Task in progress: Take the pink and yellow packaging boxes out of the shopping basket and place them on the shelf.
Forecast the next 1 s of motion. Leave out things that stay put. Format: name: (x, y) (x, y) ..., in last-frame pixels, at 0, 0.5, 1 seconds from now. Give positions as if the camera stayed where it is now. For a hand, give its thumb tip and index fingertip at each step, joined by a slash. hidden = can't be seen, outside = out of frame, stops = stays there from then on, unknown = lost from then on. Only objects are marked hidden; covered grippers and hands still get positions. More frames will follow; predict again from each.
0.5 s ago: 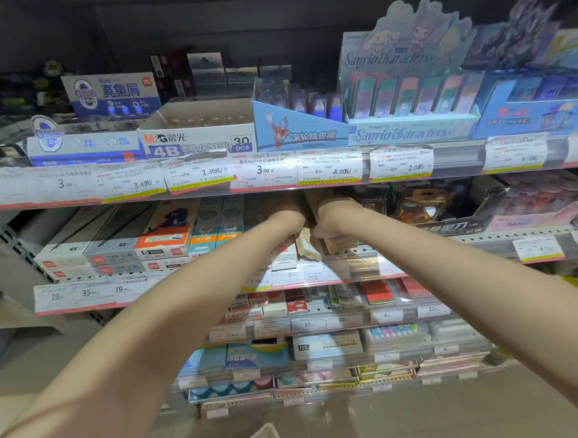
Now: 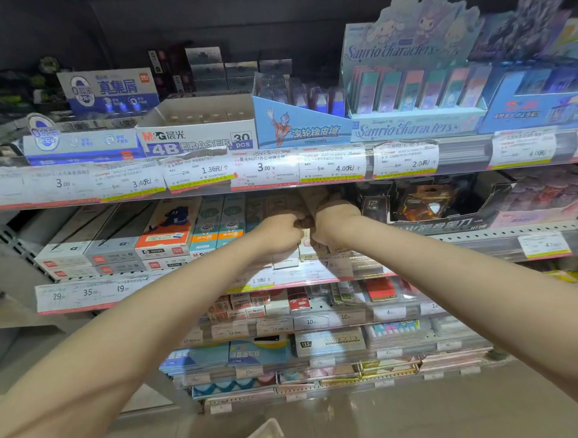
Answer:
left hand: (298, 231)/(298, 224) (313, 256)/(309, 226) (312, 253)/(311, 225)
right hand: (320, 228)/(324, 232) (327, 260)/(332, 242) (339, 241)/(327, 224)

